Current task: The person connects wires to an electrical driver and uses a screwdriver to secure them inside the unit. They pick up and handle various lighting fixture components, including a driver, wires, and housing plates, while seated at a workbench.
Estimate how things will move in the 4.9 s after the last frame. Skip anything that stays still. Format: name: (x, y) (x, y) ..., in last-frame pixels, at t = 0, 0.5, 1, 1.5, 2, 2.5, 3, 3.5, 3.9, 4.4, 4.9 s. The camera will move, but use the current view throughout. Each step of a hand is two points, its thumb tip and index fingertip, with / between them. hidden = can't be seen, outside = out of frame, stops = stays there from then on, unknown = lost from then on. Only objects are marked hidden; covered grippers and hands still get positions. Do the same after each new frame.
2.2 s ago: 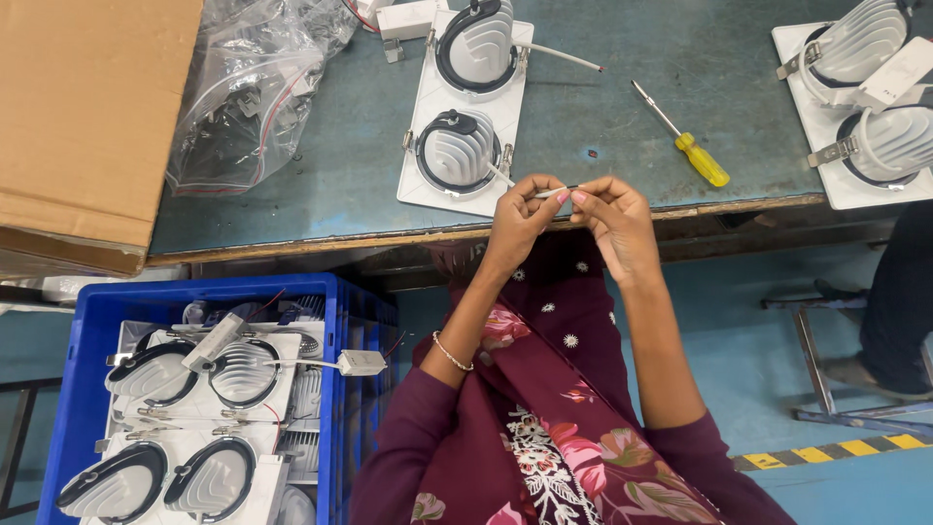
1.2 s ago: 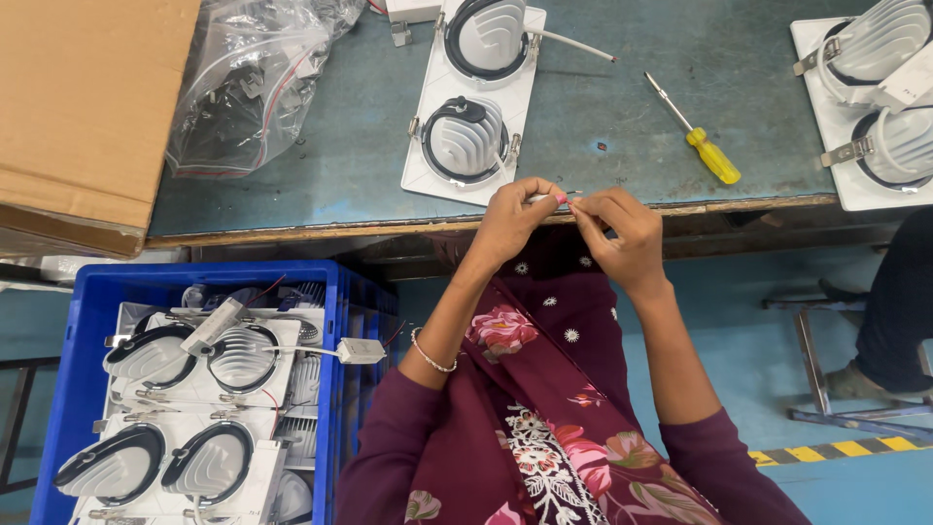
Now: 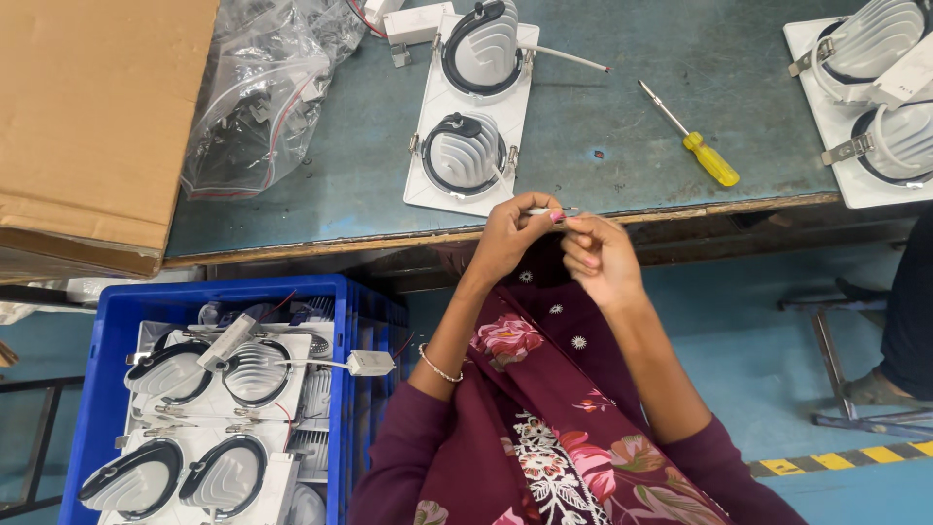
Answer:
white rectangular LED driver: (418, 23) (418, 23) (418, 23) (418, 23) (418, 23) (418, 23) (418, 23) (418, 23) (418, 23) (417, 34) outside
white lamp cable with stripped wire ends: (531, 210) (527, 214) (529, 220) (526, 220) (530, 221) (513, 199) (510, 199) (506, 199) (529, 205) (541, 206) (545, 217)
left hand: (556, 215)/(560, 214) (549, 219)/(551, 225) (552, 229)/(552, 231) (551, 226)/(551, 231) (550, 232)/(549, 232) (539, 198)/(542, 198) (539, 195)/(543, 192) (521, 188)/(525, 186) (556, 209)/(553, 205) (561, 207)/(557, 203) (564, 220)/(560, 217)
right hand: (577, 219)/(579, 229) (575, 225)/(576, 209) (576, 227)/(575, 235) (569, 230)/(571, 222) (579, 226)/(591, 236) (561, 210)/(559, 194) (553, 197)/(554, 190) (562, 197)/(560, 201) (586, 105)/(589, 105) (430, 45)/(413, 29) outside

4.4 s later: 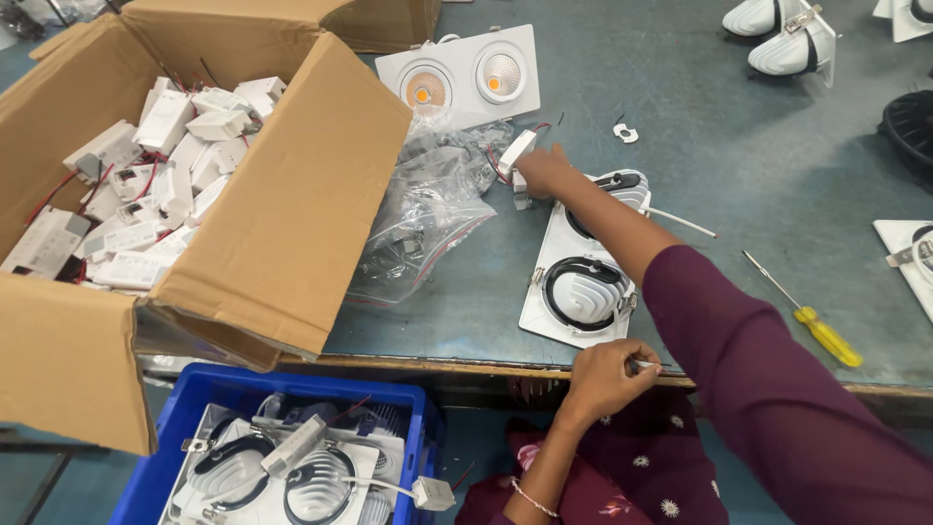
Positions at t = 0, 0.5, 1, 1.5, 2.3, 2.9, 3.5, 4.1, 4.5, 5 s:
white rectangular LED driver: (523, 179) (702, 193) (715, 358) (690, 367) (698, 373) (697, 365) stops
yellow-handled screwdriver: (803, 312) (803, 312) (803, 312) (803, 312) (922, 361) (759, 345) (738, 336) (726, 331) stops
white lamp cable with stripped wire ends: (636, 363) (637, 374) (613, 364) (620, 366) (629, 370) (635, 368) stops
left hand: (657, 370)/(651, 363) (659, 382)/(652, 376) (638, 370)/(633, 368) (648, 368)/(640, 363) (656, 369)/(647, 363) (656, 365)/(649, 361) stops
right hand: (531, 189)/(519, 173) (713, 212)/(733, 176) (748, 376)/(755, 374) (718, 390)/(733, 377) outside (886, 329)/(836, 370) (851, 321)/(812, 365) (826, 314)/(797, 359) stops

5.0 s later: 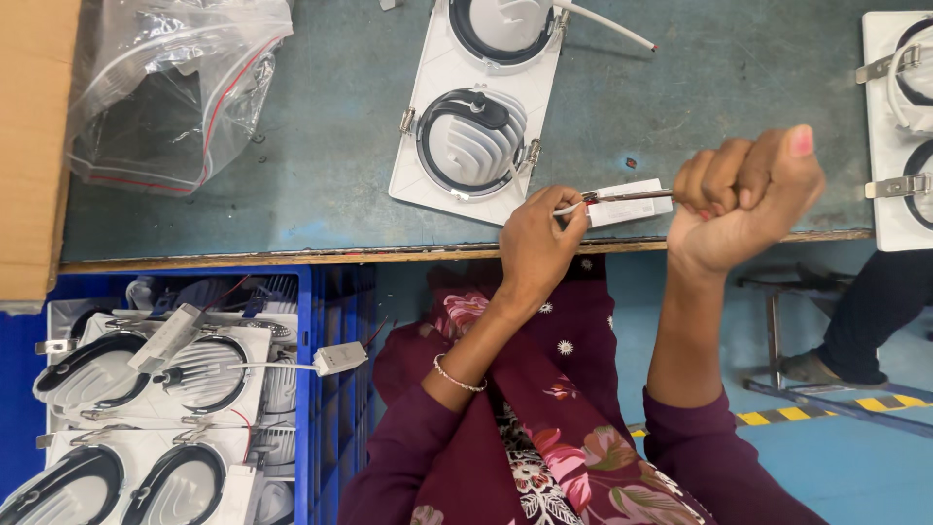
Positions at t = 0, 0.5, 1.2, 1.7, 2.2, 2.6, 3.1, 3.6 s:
white rectangular LED driver: (624, 203) (622, 200) (623, 201) (616, 194) (609, 193) stops
yellow-handled screwdriver: (676, 193) (690, 197) (682, 197) (674, 182) (662, 173) (650, 166) stops
white lamp cable with stripped wire ends: (558, 211) (561, 200) (538, 198) (515, 189) (527, 191) (509, 177) (510, 162) (507, 157)
left hand: (583, 206)/(576, 201) (583, 197)/(571, 192) (588, 192)/(571, 190) (580, 184)/(576, 179) (571, 194)/(562, 175) stops
right hand: (814, 143)/(752, 205) (846, 152)/(767, 207) (815, 154)/(752, 210) (798, 119)/(746, 182) (750, 97)/(714, 161) (726, 71)/(696, 139) (717, 67)/(692, 139) (731, 62)/(702, 132)

